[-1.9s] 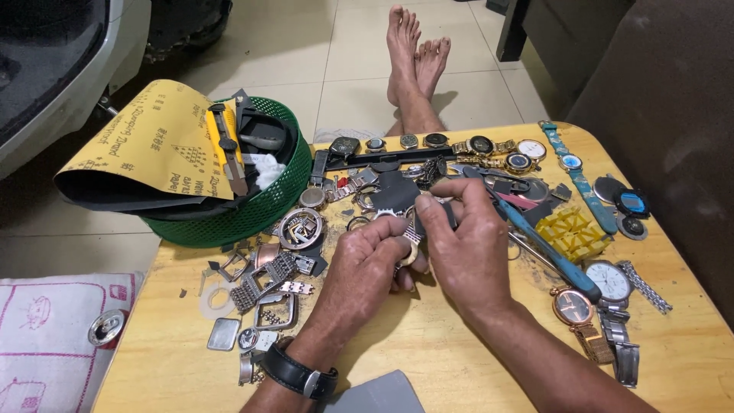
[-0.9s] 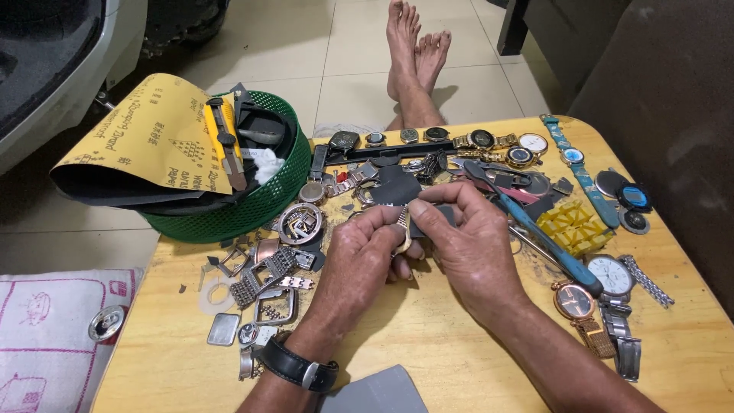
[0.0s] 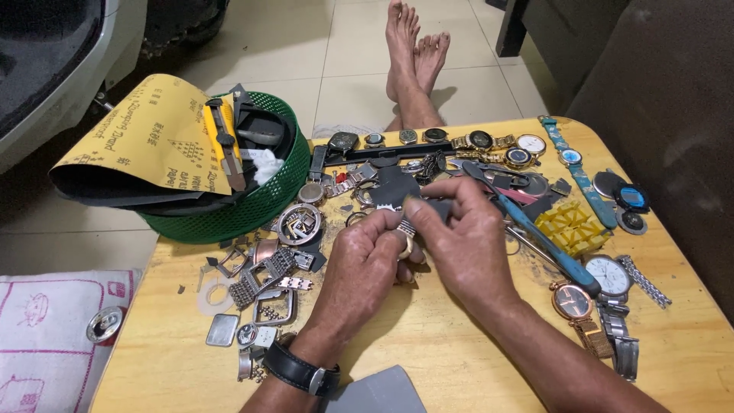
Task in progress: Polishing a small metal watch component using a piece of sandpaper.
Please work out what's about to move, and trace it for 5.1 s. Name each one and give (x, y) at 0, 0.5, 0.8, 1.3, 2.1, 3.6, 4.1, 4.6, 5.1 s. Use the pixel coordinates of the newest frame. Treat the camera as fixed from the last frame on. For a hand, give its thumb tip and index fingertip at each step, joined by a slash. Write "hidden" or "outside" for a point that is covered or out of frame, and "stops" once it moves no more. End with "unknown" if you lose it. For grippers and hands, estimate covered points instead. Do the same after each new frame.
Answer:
small dark gray sandpaper piece: (434, 212) (433, 214) (428, 221) (429, 218) (424, 225) (436, 214) (433, 220) (424, 225) (429, 222)
left hand: (398, 237)/(420, 239) (399, 233)/(421, 233) (398, 231)/(422, 229) (399, 233)/(420, 229) (390, 231)/(415, 226) (397, 238)/(419, 239) (394, 226)/(417, 230) stops
right hand: (414, 206)/(424, 192) (411, 207)/(421, 194) (415, 209)/(415, 206) (417, 203)/(416, 202) (408, 215)/(416, 198) (424, 201)/(428, 195) (415, 210)/(417, 205) (411, 214)/(410, 210) (421, 211)/(417, 207)

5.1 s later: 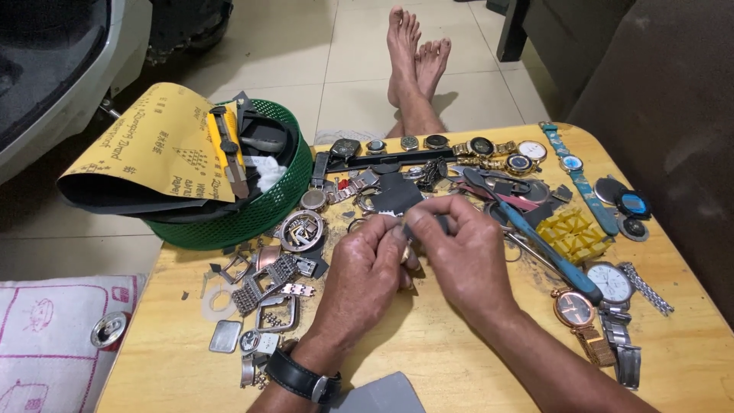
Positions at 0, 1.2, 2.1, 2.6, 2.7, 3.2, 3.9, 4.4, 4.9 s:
small metal watch with link band: (406, 248) (403, 243) (402, 238) (400, 237) (402, 235) (409, 232) stops
left hand: (395, 231)/(417, 236) (390, 230)/(412, 233) (400, 239)/(417, 232) (402, 240)/(415, 230) (405, 241)/(417, 232) (407, 242)/(421, 236) (412, 243)/(420, 237) stops

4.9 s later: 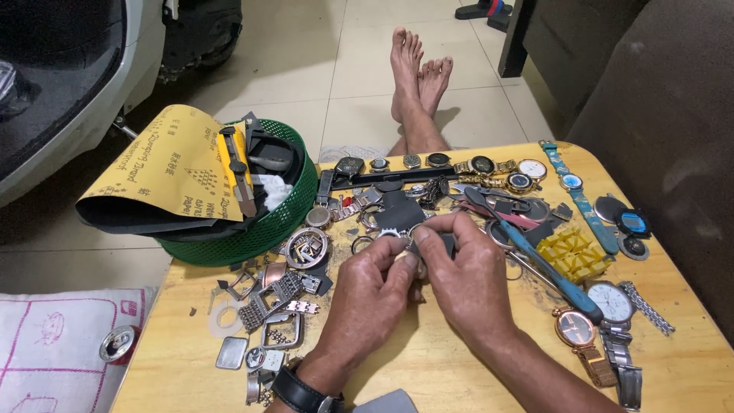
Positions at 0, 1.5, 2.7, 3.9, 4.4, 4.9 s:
left hand: (415, 265)/(425, 259) (408, 265)/(420, 258) (411, 266)/(418, 264) (404, 261)/(418, 251) (404, 262)/(418, 248) (404, 260)/(418, 245)
right hand: (421, 239)/(422, 234) (411, 246)/(422, 224) (412, 240)/(418, 234) (425, 237)/(421, 227) (420, 234)/(434, 214) (421, 233)/(425, 223)

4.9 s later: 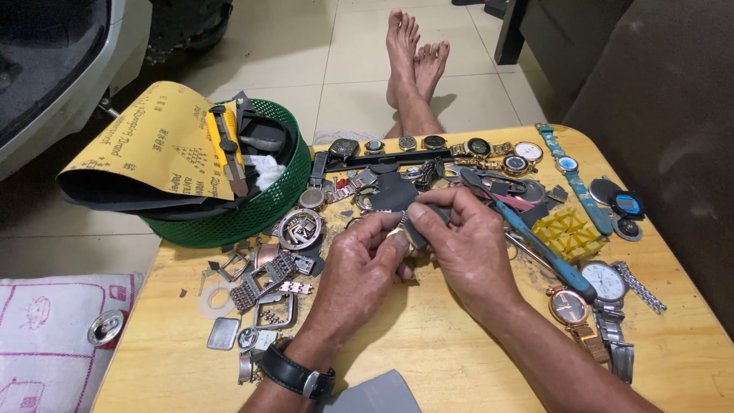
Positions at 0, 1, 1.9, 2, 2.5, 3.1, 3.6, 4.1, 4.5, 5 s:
left hand: (400, 239)/(414, 224) (408, 245)/(419, 231) (400, 242)/(417, 236) (402, 243)/(417, 236) (410, 250)/(417, 236) (398, 239)/(407, 230) (409, 241)/(418, 234) (408, 243)/(417, 236) (407, 242)/(417, 236) (410, 248)/(421, 241)

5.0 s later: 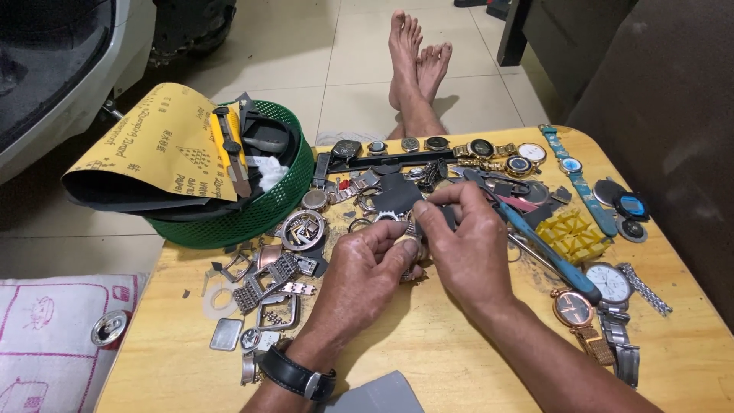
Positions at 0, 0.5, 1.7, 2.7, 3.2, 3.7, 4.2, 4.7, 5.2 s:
small dark gray sandpaper piece: (437, 219) (431, 226) (441, 218) (439, 219) (428, 226) (431, 227) (430, 224) (425, 221) (415, 220)
left hand: (411, 248)/(423, 241) (411, 249)/(421, 241) (401, 239)/(414, 237) (400, 237)/(416, 239) (396, 229)/(412, 234) (400, 232)/(416, 237) (398, 234)/(415, 241) (395, 231)/(412, 238) (400, 237)/(415, 247)
right hand: (424, 206)/(429, 201) (422, 213)/(426, 206) (423, 215)/(427, 202) (426, 214)/(423, 205) (419, 218)/(408, 213) (424, 219)/(412, 212) (421, 222)/(410, 212) (420, 219)/(420, 203) (413, 212)/(424, 198)

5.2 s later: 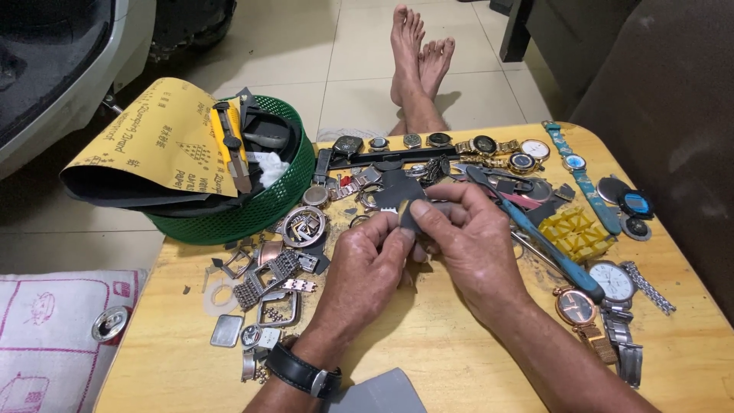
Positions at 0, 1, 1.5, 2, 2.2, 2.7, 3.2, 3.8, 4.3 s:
small metal watch with link band: (409, 237) (409, 233) (422, 228) (420, 224) (411, 220) (409, 221) (420, 222) stops
small dark gray sandpaper piece: (419, 216) (426, 212) (434, 200) (434, 195) (428, 219) (427, 227) (432, 215) (421, 231) (431, 216)
left hand: (403, 232)/(418, 243) (408, 229)/(419, 243) (419, 239)/(427, 245) (416, 234)/(426, 241) (406, 226)/(416, 235) (401, 226)/(418, 238) (408, 231)/(424, 239) (402, 227)/(420, 236) (409, 234)/(427, 242)
right hand: (416, 207)/(428, 193) (421, 206)/(434, 188) (428, 197)/(445, 181) (426, 195)/(433, 176) (423, 199)/(436, 194) (418, 208)/(431, 186) (433, 191)/(444, 178) (421, 206)/(432, 183) (429, 193)/(441, 182)

